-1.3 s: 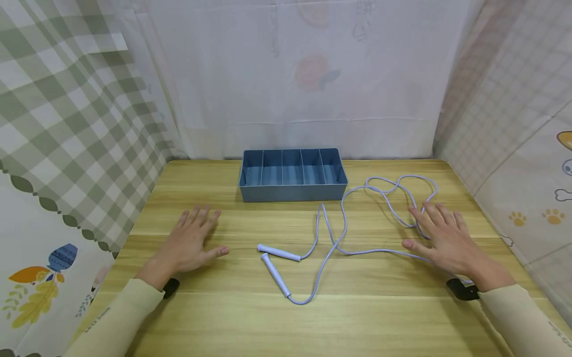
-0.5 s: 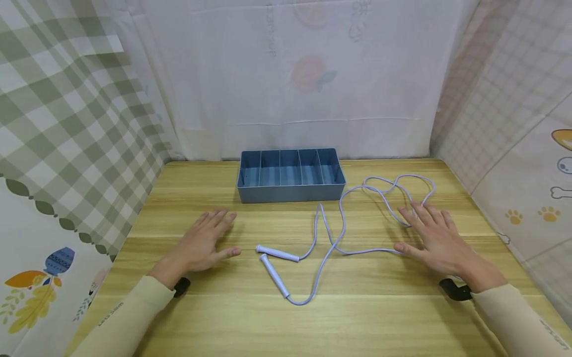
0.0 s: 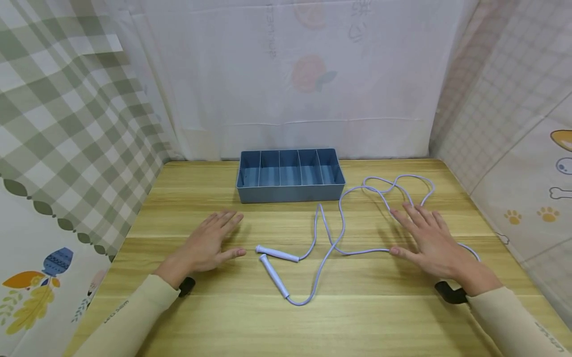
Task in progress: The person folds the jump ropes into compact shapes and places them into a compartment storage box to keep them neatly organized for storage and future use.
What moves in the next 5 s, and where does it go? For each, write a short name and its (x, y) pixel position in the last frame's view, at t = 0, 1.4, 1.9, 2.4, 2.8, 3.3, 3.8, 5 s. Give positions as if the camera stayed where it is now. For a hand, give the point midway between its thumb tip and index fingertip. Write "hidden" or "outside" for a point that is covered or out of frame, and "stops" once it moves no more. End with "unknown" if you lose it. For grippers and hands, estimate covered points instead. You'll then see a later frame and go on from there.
left hand: (247, 233) (278, 248) (281, 252) (281, 256) (282, 252) (281, 241) (280, 239) (280, 235)
right hand: (399, 231) (388, 237) (388, 237) (387, 237) (385, 237) (385, 237) (384, 238) (374, 243)

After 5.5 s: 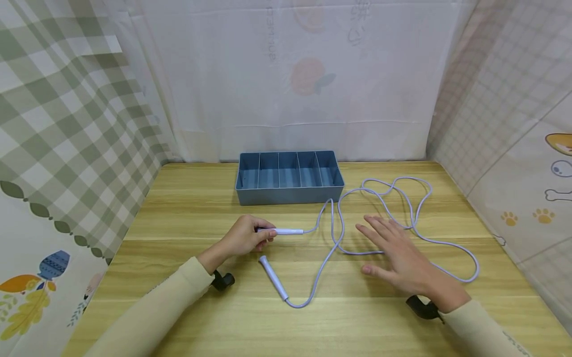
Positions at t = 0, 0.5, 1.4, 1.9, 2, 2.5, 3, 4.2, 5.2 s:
right hand: (366, 249) (358, 253) (340, 262) (328, 268) (326, 269) (314, 275) (304, 273) (280, 286) (288, 283)

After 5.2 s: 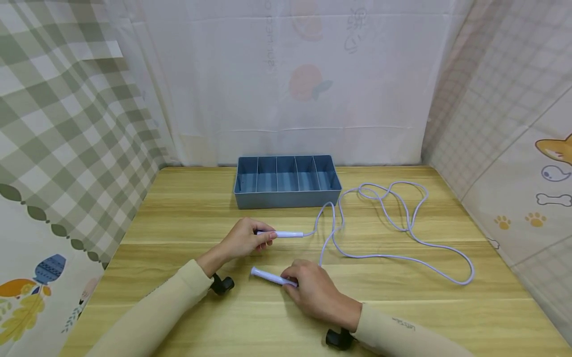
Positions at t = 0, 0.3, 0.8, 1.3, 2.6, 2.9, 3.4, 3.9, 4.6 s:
lavender jump rope: (334, 234) (334, 234) (334, 234) (334, 230) (333, 226) (334, 226) (336, 221) (315, 238) (314, 214)
left hand: (281, 238) (282, 240) (283, 244) (284, 245) (287, 249) (286, 248) (285, 243) (279, 240) (272, 222)
right hand: (287, 287) (289, 279) (297, 265) (301, 257) (303, 254) (304, 253) (307, 246) (323, 248) (336, 232)

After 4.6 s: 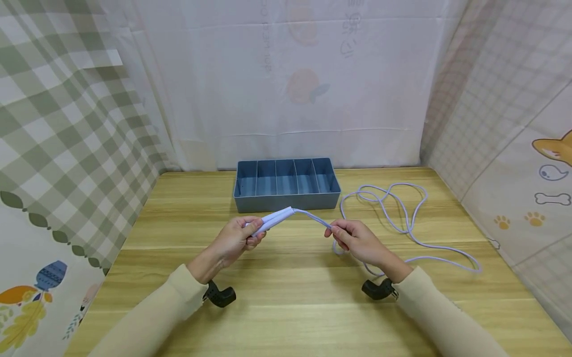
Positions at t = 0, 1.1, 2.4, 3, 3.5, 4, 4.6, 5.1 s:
lavender jump rope: (313, 216) (305, 220) (307, 246) (305, 246) (308, 250) (310, 248) (299, 218) (298, 228)
left hand: (271, 225) (283, 225) (308, 250) (311, 250) (309, 253) (305, 253) (295, 224) (298, 234)
right hand: (335, 234) (323, 250) (306, 239) (301, 238) (301, 240) (322, 230) (315, 248) (309, 249)

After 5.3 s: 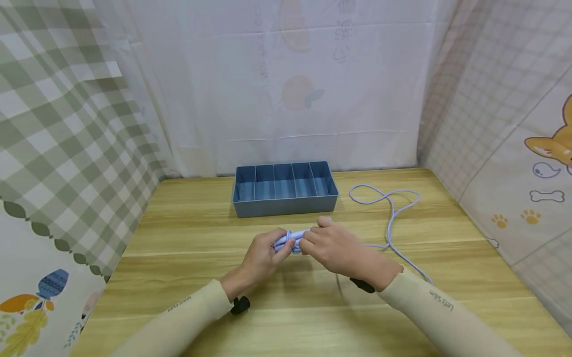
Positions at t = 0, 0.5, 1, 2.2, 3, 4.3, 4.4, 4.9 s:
lavender jump rope: (294, 239) (308, 256) (312, 250) (290, 220) (310, 256) (294, 216) (290, 214) (296, 225)
left hand: (298, 245) (307, 262) (311, 255) (284, 225) (305, 260) (291, 224) (288, 222) (291, 235)
right hand: (311, 250) (314, 242) (308, 238) (305, 250) (314, 230) (299, 245) (300, 248) (311, 243)

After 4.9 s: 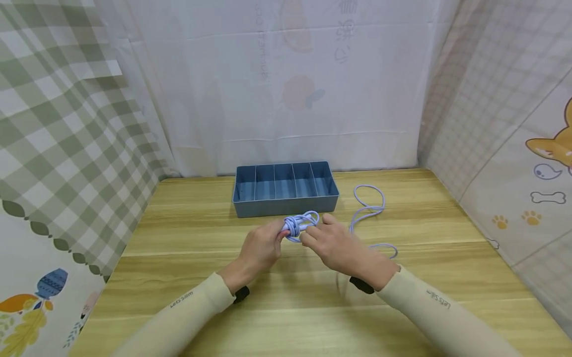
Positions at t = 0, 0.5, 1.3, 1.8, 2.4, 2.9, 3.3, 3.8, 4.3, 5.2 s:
lavender jump rope: (297, 225) (309, 250) (306, 234) (296, 225) (292, 229) (302, 256) (308, 267) (305, 245) (294, 222) (293, 232)
left hand: (291, 235) (305, 255) (302, 240) (293, 231) (289, 235) (298, 260) (304, 271) (302, 250) (292, 229) (289, 239)
right hand: (312, 243) (317, 236) (318, 234) (311, 252) (311, 265) (318, 252) (317, 254) (314, 239) (306, 250) (312, 259)

